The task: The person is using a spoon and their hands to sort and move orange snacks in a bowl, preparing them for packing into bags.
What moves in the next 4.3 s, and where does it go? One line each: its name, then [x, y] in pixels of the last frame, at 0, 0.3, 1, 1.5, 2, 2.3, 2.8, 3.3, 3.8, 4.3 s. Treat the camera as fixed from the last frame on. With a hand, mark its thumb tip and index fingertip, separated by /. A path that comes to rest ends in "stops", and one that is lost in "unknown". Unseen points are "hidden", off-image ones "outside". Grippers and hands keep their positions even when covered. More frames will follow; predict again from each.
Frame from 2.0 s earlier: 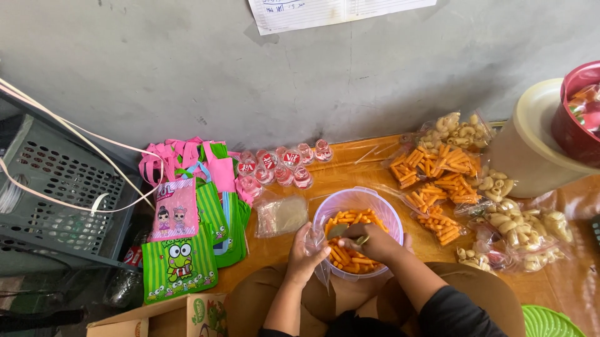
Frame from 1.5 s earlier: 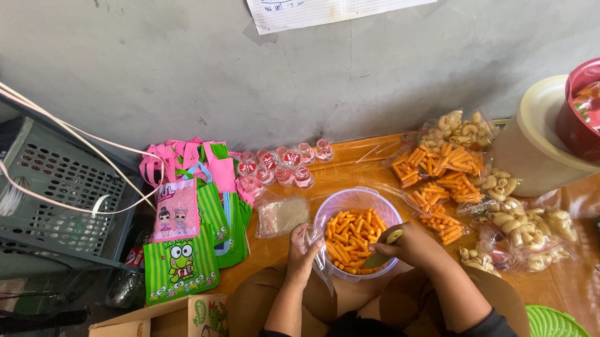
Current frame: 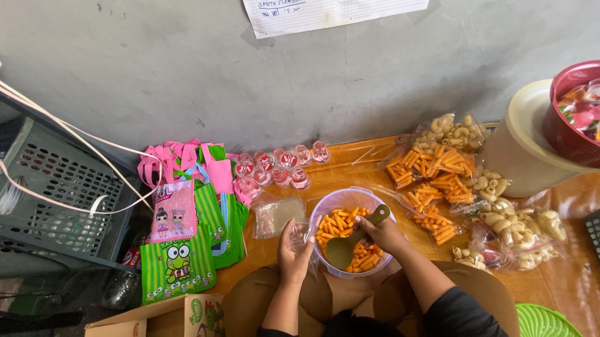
olive green plastic spoon: [356, 237] [366, 228] [363, 231] [372, 221] [359, 224] [346, 231] [346, 229] [352, 234] [368, 215] [373, 212]
small clear plastic bag: [304, 242] [288, 240] [297, 241] [307, 243] [293, 241] [296, 241] [296, 241] [297, 242] [305, 242] [305, 243]
left hand: [311, 240]/[293, 222] [301, 237]/[275, 223] [308, 239]/[286, 223] [321, 245]/[299, 224] [302, 238]/[283, 224] [303, 237]/[286, 223] [306, 238]/[289, 223] [307, 238]/[290, 223] [316, 245]/[297, 224] [317, 244]/[299, 223]
right hand: [357, 217]/[355, 231] [359, 222]/[361, 223] [368, 207]/[366, 224] [389, 197]/[380, 210] [359, 217]/[358, 222] [341, 228]/[340, 231] [343, 231]/[342, 229] [354, 219]/[351, 226] [376, 204]/[369, 208] [387, 200]/[378, 203]

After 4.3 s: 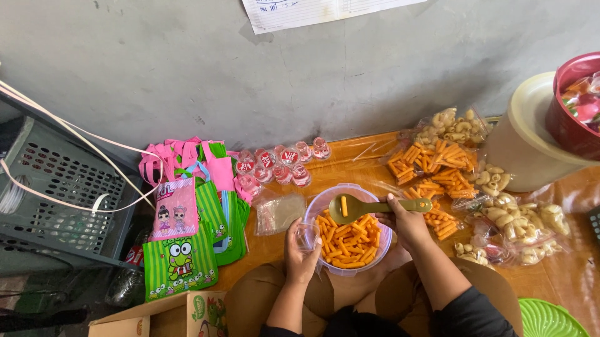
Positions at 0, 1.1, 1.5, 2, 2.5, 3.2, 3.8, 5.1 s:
olive green plastic spoon: [375, 208] [344, 235] [345, 236] [357, 221] [352, 229] [344, 231] [343, 227] [358, 218]
small clear plastic bag: [307, 240] [293, 241] [293, 237] [299, 240] [309, 242] [293, 243] [292, 236] [299, 238]
left hand: [319, 241]/[300, 220] [290, 230]/[279, 220] [304, 234]/[281, 218] [314, 238]/[295, 223] [326, 245]/[300, 222] [295, 232]/[279, 222] [302, 233]/[279, 218] [311, 237]/[286, 218]
right hand: [389, 196]/[380, 199] [344, 228]/[344, 233] [346, 223]/[349, 231] [373, 202]/[368, 211] [370, 232]/[365, 234] [343, 226]/[345, 227] [346, 222]/[345, 225] [384, 197]/[368, 211]

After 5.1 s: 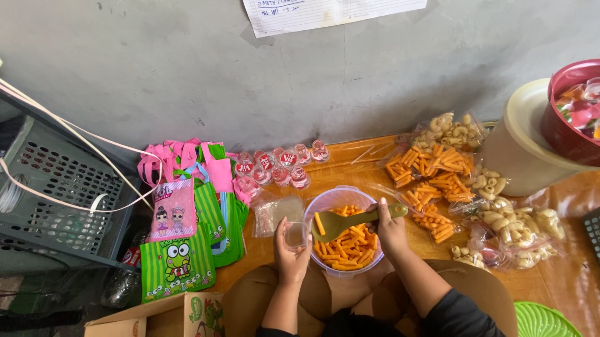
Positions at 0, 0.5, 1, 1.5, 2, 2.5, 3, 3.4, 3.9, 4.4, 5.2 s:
olive green plastic spoon: [356, 220] [358, 232] [358, 228] [353, 234] [347, 230] [361, 217] [355, 225] [348, 236] [348, 235] [364, 214] [382, 213]
left hand: [310, 238]/[285, 219] [320, 243]/[294, 219] [318, 243]/[295, 220] [305, 235]/[289, 221] [309, 238]/[288, 223] [316, 242]/[296, 224] [311, 239]/[289, 223] stops
right hand: [382, 198]/[366, 213] [380, 231]/[365, 235] [377, 239]/[363, 236] [350, 223]/[355, 232] [357, 210]/[353, 224] [385, 209]/[374, 214] [361, 229]/[361, 229] [347, 222]/[349, 236] [358, 214]/[357, 224] [383, 199]/[376, 205] [406, 194]/[397, 203]

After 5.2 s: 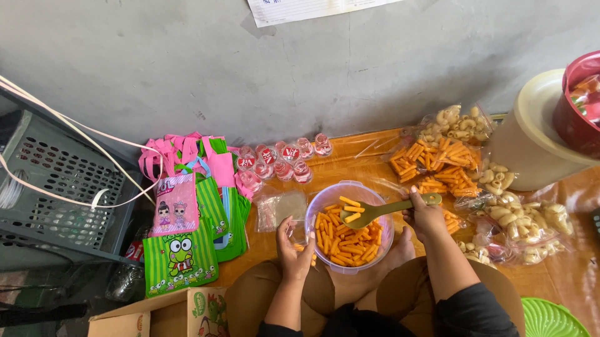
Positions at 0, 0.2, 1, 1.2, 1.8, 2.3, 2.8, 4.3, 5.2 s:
olive green plastic spoon: [386, 209] [387, 211] [389, 205] [386, 206] [362, 236] [362, 224] [354, 230] [378, 209] [363, 227]
right hand: [412, 189]/[402, 199] [412, 189]/[403, 201] [417, 185]/[406, 197] [401, 188]/[395, 201] [363, 219]/[368, 226] [364, 213]/[365, 216] [360, 214]/[361, 220] [402, 195]/[389, 204] [380, 236]/[372, 232]

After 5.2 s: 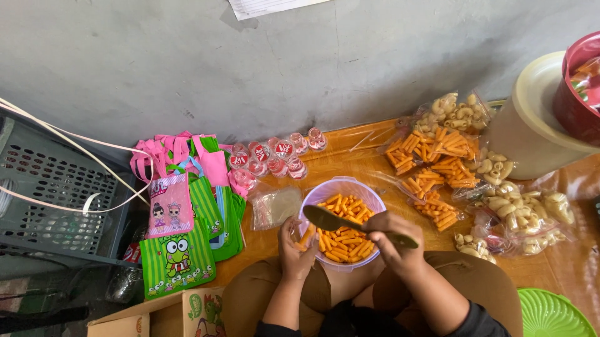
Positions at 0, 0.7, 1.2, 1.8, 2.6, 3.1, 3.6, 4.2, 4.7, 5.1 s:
olive green plastic spoon: [354, 227] [344, 226] [343, 221] [349, 220] [341, 228] [341, 227] [341, 226] [353, 214] [336, 236] [346, 229]
small clear plastic bag: [303, 237] [295, 241] [287, 239] [287, 237] [294, 236] stops
left hand: [315, 237]/[294, 219] [290, 227]/[285, 220] [297, 230]/[268, 217] [301, 230]/[278, 218] [312, 234]/[286, 216] stops
right hand: [371, 235]/[364, 231] [345, 216]/[345, 223] [350, 209]/[349, 216] [369, 196]/[360, 211] [365, 244]/[351, 237] [340, 217]/[341, 221] [345, 211]/[345, 221] [374, 191]/[366, 204] [353, 248]/[349, 247] [343, 229]/[346, 230]

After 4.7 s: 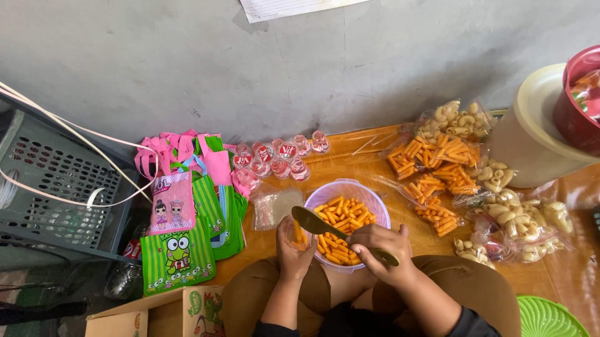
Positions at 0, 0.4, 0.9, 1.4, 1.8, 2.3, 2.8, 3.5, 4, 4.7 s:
olive green plastic spoon: [339, 234] [348, 230] [336, 245] [344, 223] [337, 232] [348, 221] [355, 211] [345, 223] [340, 224] [356, 214]
left hand: [313, 237]/[290, 218] [312, 233]/[291, 215] [313, 233]/[292, 215] [312, 233]/[291, 216] [311, 233]/[291, 216] [311, 234]/[290, 216] [312, 233]/[291, 216] [311, 235]/[291, 218] [303, 231]/[289, 217] [308, 232]/[284, 214]
right hand: [356, 246]/[351, 246] [345, 229]/[348, 231] [326, 244]/[328, 250] [352, 213]/[347, 218] [336, 225]/[338, 237] [360, 203]/[353, 214] [373, 200]/[360, 208] [354, 234]/[348, 223] [343, 214]/[343, 219] [381, 193]/[366, 206]

